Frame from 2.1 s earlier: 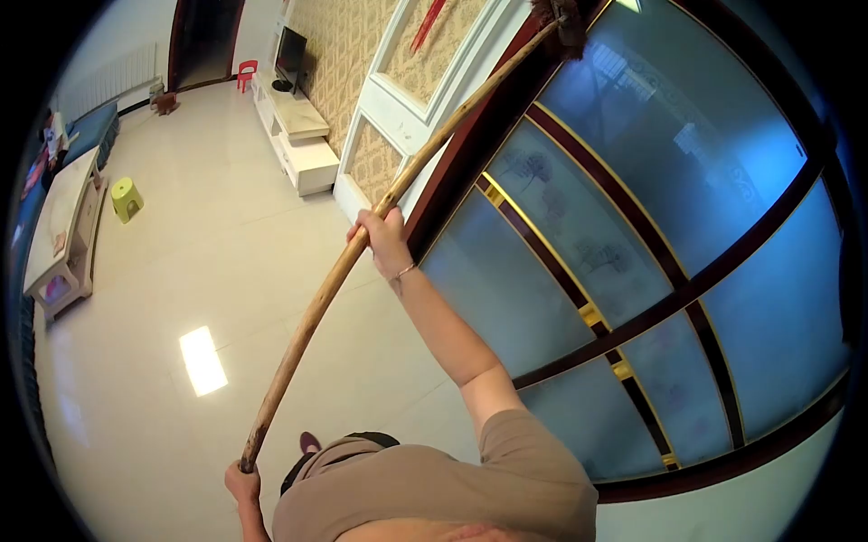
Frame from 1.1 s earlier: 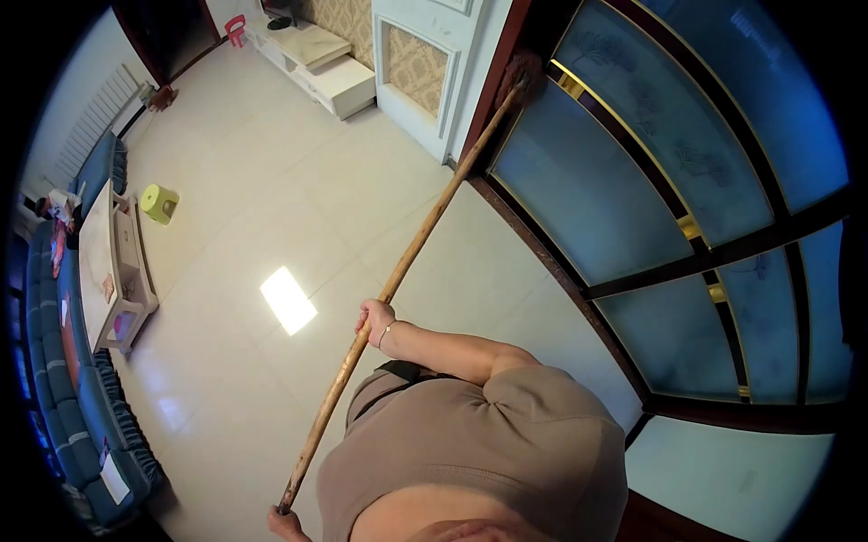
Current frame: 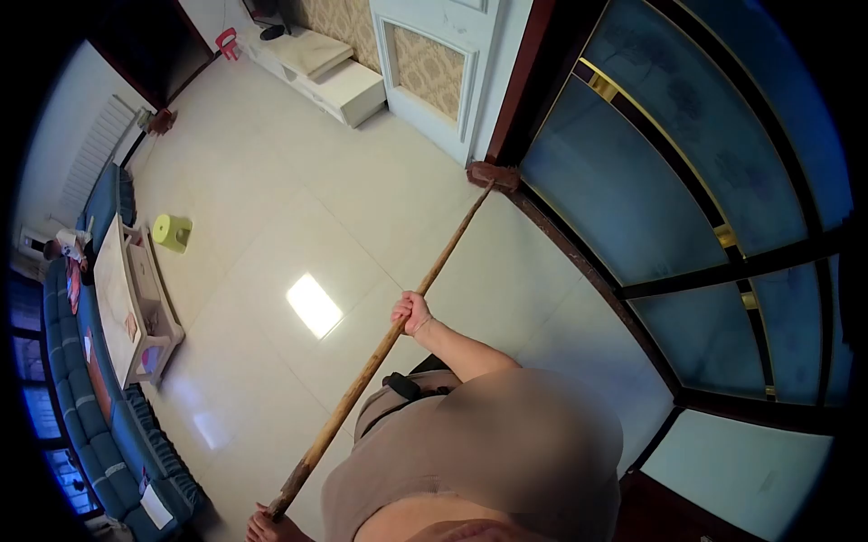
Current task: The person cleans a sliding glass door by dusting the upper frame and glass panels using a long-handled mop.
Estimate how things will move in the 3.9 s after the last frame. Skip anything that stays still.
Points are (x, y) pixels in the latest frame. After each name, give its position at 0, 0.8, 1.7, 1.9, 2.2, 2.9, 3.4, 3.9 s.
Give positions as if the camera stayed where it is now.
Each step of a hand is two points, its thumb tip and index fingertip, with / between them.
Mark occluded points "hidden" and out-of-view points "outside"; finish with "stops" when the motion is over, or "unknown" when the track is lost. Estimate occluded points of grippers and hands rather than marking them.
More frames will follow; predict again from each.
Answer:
long wooden-handled mop: (427, 280) (345, 338) (378, 103) (388, 84) (418, 187) (321, 46) (385, 204) (400, 301)
right hand: (400, 294)/(411, 302) (314, 365)/(327, 371) (305, 154)/(332, 178) (309, 137)/(336, 164) (333, 291)/(352, 305) outside (324, 251)/(337, 261) (350, 337)/(360, 344)

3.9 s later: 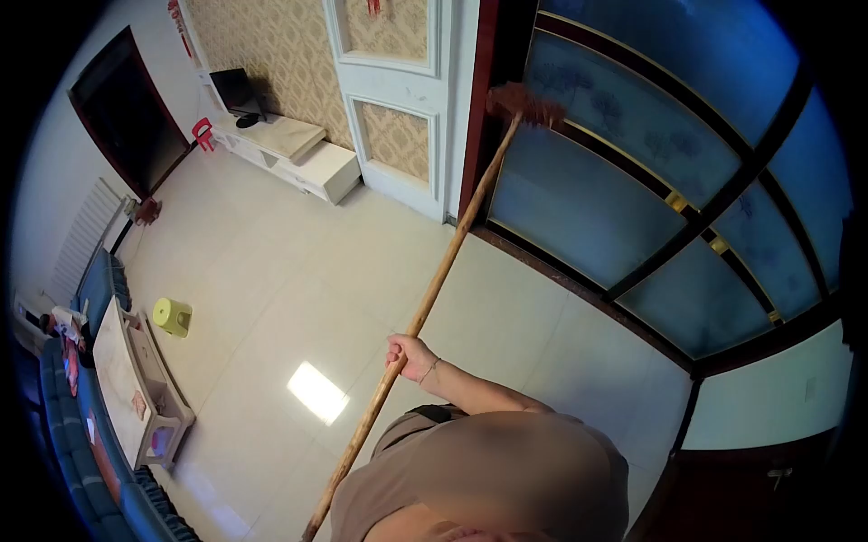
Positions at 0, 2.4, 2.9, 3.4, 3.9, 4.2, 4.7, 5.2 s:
long wooden-handled mop: (426, 302) hidden (569, 55) (669, 125) (725, 175) (733, 167) (659, 98) (563, 55)

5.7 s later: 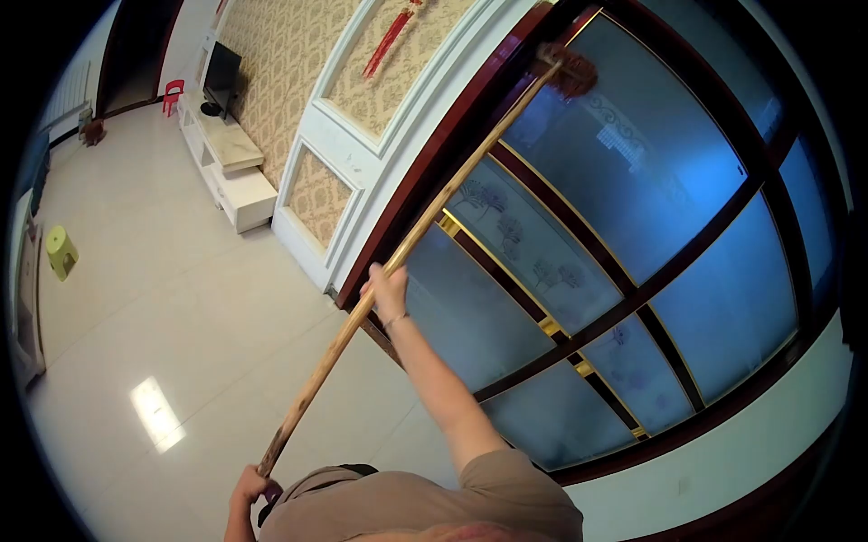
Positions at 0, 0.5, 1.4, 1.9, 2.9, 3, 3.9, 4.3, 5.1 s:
long wooden-handled mop: (411, 240) (363, 321) (485, 191) (568, 250) (468, 365) (447, 381) (564, 272) (441, 343) (506, 311)
left hand: (273, 484)/(265, 483) (251, 536)/(243, 532) (305, 431)/(294, 434) (329, 423)/(324, 418) (227, 480)/(225, 477) (214, 490)/(210, 487) (342, 451)/(334, 445) (236, 507)/(231, 499) (292, 451)/(283, 444)
right hand: (374, 265)/(380, 270) (325, 356)/(326, 362) (461, 195)/(467, 198) (544, 252)/(548, 256) (422, 382)/(423, 384) (404, 398)/(405, 400) (535, 281)/(536, 288) (396, 373)/(403, 374) (456, 333)/(466, 335)

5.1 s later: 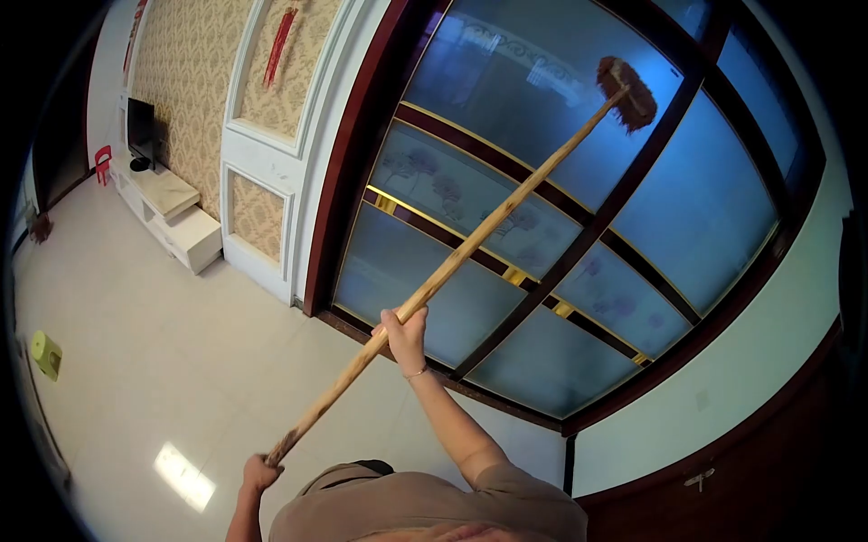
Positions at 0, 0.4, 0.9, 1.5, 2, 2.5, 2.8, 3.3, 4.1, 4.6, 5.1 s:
long wooden-handled mop: (442, 274) (442, 225) (347, 190) (318, 292) (311, 298) (330, 181) (312, 216) (303, 307) (381, 368) (402, 353) (328, 322)
left hand: (281, 470)/(273, 465) (311, 433)/(301, 433) (290, 443)/(276, 450) (267, 526)/(260, 530) (270, 532)/(263, 536) (271, 431)/(259, 435) (262, 468)/(250, 473) outside outside outside/(249, 539) outside
right hand: (388, 311)/(401, 310) (394, 255)/(411, 254) (318, 222)/(334, 220) (277, 356)/(288, 345) (278, 352)/(286, 345) (301, 206)/(316, 201) (283, 239)/(297, 233) (270, 362)/(279, 352) (330, 422)/(336, 426) (350, 397)/(356, 400) (296, 379)/(302, 382)

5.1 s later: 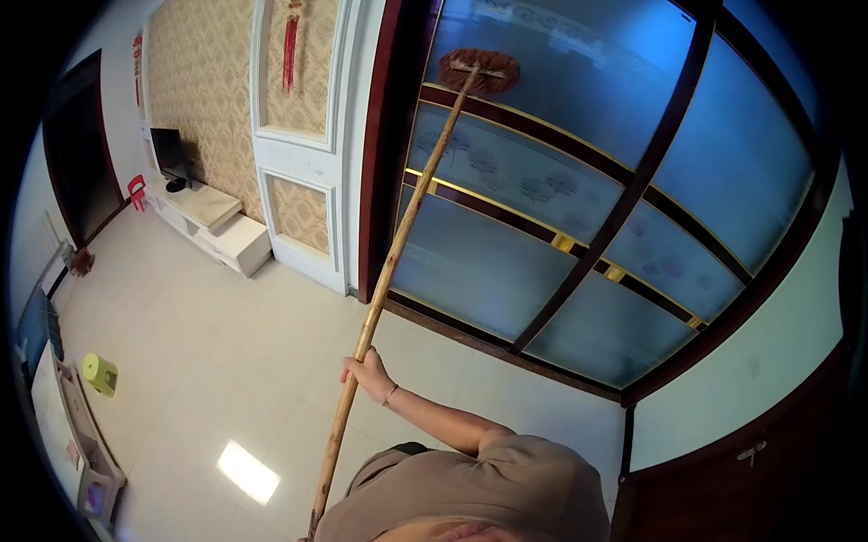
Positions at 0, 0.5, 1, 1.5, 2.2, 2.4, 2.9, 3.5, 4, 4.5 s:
long wooden-handled mop: (377, 304) (418, 224) (439, 248) (433, 322) (439, 255) (398, 280) (398, 246) (471, 171) (402, 153) (361, 152)
left hand: (321, 541)/(320, 541) (340, 486)/(330, 489) (341, 489)/(330, 492) (318, 529)/(308, 529) (339, 473)/(329, 472) (342, 501)/(331, 502) (344, 488)/(332, 489) (334, 388)/(325, 386) (338, 403)/(327, 407) (329, 405)/(317, 411)
right hand: (346, 360)/(352, 363) (389, 259)/(397, 258) (407, 286)/(415, 283) (387, 379)/(394, 380) (393, 308)/(407, 304) (364, 345)/(376, 340) (367, 300)/(379, 296) (441, 185)/(447, 186) (375, 175)/(386, 180) (342, 164)/(354, 167)

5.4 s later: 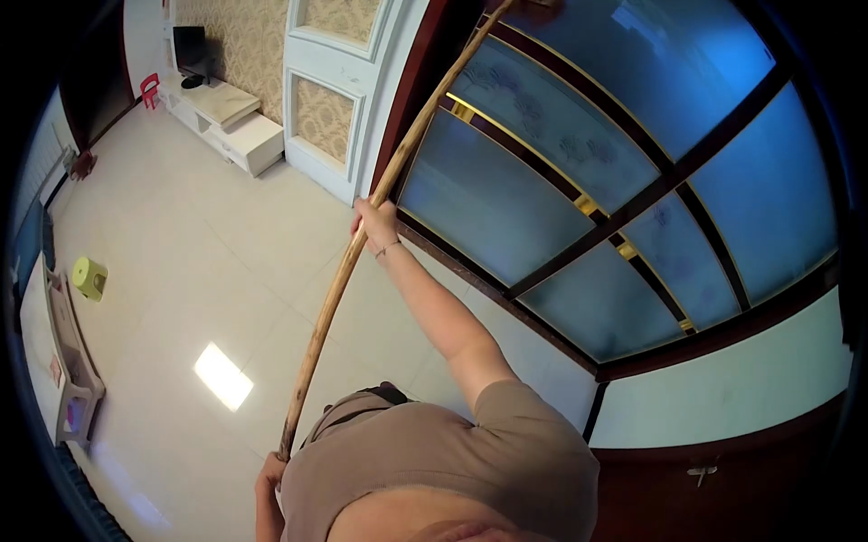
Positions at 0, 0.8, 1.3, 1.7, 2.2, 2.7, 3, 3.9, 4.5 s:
long wooden-handled mop: (385, 183) (419, 259) (462, 247) (431, 201) (323, 167) (274, 159) (287, 162) (421, 178) (358, 167)
left hand: (295, 460)/(287, 464) (248, 464)/(243, 461) (218, 369)/(215, 372) (192, 309)/(188, 312) (143, 311)/(139, 314) (129, 326)/(127, 330) (129, 319)/(127, 323) (187, 248)/(183, 249) (142, 264)/(138, 266)
right hand: (359, 200)/(364, 204) (381, 275)/(386, 283) (420, 242)/(424, 253) (389, 189)/(393, 197) (274, 156)/(278, 160) (223, 153)/(227, 156) (233, 153)/(237, 155) (380, 158)/(383, 164) (312, 152)/(313, 158)

